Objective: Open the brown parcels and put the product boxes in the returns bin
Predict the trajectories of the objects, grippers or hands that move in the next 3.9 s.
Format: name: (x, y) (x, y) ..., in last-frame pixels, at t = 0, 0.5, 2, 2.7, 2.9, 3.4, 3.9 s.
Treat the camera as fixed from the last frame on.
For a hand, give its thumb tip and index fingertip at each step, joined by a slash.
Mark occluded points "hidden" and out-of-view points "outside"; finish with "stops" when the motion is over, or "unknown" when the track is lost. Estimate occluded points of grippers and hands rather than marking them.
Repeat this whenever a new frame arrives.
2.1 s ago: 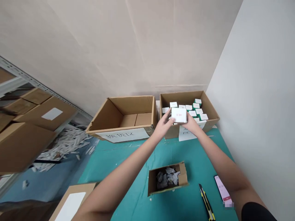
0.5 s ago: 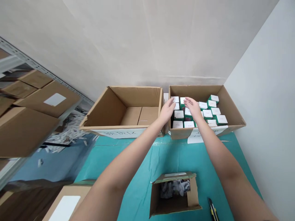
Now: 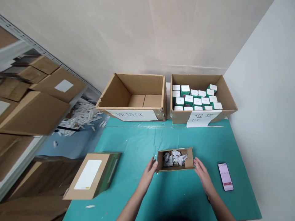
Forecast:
open brown carton with crumpled paper: (175, 160) (176, 167) outside outside stops
left hand: (156, 159)/(154, 155) (161, 177)/(165, 169) outside outside outside outside outside
right hand: (196, 161)/(194, 156) (190, 177)/(191, 160) outside outside outside outside outside

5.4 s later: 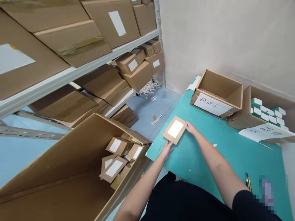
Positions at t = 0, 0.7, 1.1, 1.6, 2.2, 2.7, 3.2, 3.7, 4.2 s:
taped brown parcel with white label: (175, 130) (201, 162) (213, 167) (215, 164) (219, 167) (219, 165) (215, 173) (218, 167) (221, 163)
left hand: (173, 140)/(171, 137) (190, 163)/(192, 158) (202, 168)/(203, 162) (210, 157)/(206, 153) (209, 164)/(203, 158) (210, 164)/(208, 153) (208, 167)/(205, 161) (210, 161)/(205, 156) (211, 167)/(209, 155)
right hand: (183, 125)/(184, 121) (210, 173)/(212, 174) (223, 181)/(224, 180) (226, 168)/(224, 161) (234, 178)/(232, 174) (236, 173)/(232, 167) (228, 175)/(225, 168) (235, 173)/(230, 168) (239, 173)/(233, 167)

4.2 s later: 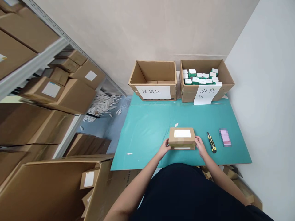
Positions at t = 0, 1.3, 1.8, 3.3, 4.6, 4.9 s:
taped brown parcel with white label: (182, 138) (183, 143) (183, 144) (185, 144) (198, 144) (188, 145)
left hand: (172, 146)/(171, 138) (173, 147)/(172, 143) (173, 148)/(171, 145) (169, 143)/(170, 143) (173, 145)/(173, 143) (174, 146)/(173, 145)
right hand: (196, 138)/(194, 136) (196, 144)/(194, 142) (211, 144)/(213, 141) (191, 148)/(188, 142) (212, 140)/(208, 138) (198, 142)/(198, 138)

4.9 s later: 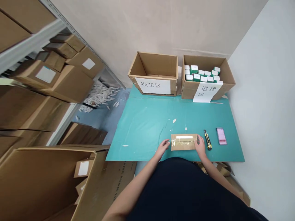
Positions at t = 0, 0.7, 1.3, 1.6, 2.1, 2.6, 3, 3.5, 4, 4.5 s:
taped brown parcel with white label: (184, 142) (190, 140) (189, 138) (187, 140) (184, 142) (183, 142) (179, 137) (180, 135) stops
yellow and black utility knife: (208, 140) (208, 140) (208, 140) (208, 140) (208, 136) (203, 138) (196, 134) (179, 134) (167, 140) (166, 139)
left hand: (170, 142)/(169, 140) (174, 142)/(175, 139) (169, 140)/(170, 139) (173, 142)/(172, 139) (175, 148)/(172, 142) (175, 147)/(172, 142) (170, 141)/(168, 137) unknown

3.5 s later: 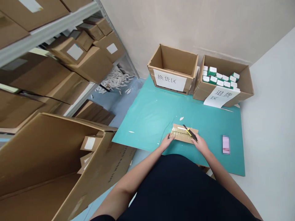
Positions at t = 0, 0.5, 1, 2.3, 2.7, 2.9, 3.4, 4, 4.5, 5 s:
yellow and black utility knife: (190, 133) (174, 136) (174, 135) (176, 136) (177, 135) (177, 136) (177, 135) (177, 134) (179, 135) (181, 137)
right hand: (192, 139)/(191, 133) (187, 138)/(181, 132) (186, 136)/(180, 132) (188, 137)/(181, 133) (190, 137)/(182, 133) (189, 137)/(182, 133) (186, 137)/(181, 133) (189, 138)/(181, 133) (190, 138)/(183, 133) (192, 137)/(184, 133)

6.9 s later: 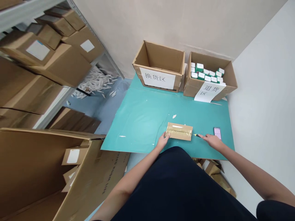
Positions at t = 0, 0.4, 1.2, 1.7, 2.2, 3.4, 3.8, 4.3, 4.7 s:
yellow and black utility knife: (201, 136) (207, 137) (198, 140) (197, 140) (196, 140) (196, 141) (195, 144) stops
left hand: (169, 134)/(168, 132) (169, 134)/(164, 127) (173, 133)/(178, 125) stops
right hand: (208, 139)/(199, 135) (210, 143)/(207, 135) (197, 143)/(198, 138) (197, 143)/(197, 137) (197, 142)/(197, 137) (196, 145)/(196, 139) (194, 147)/(195, 142) (196, 147)/(196, 141) (196, 150)/(195, 143)

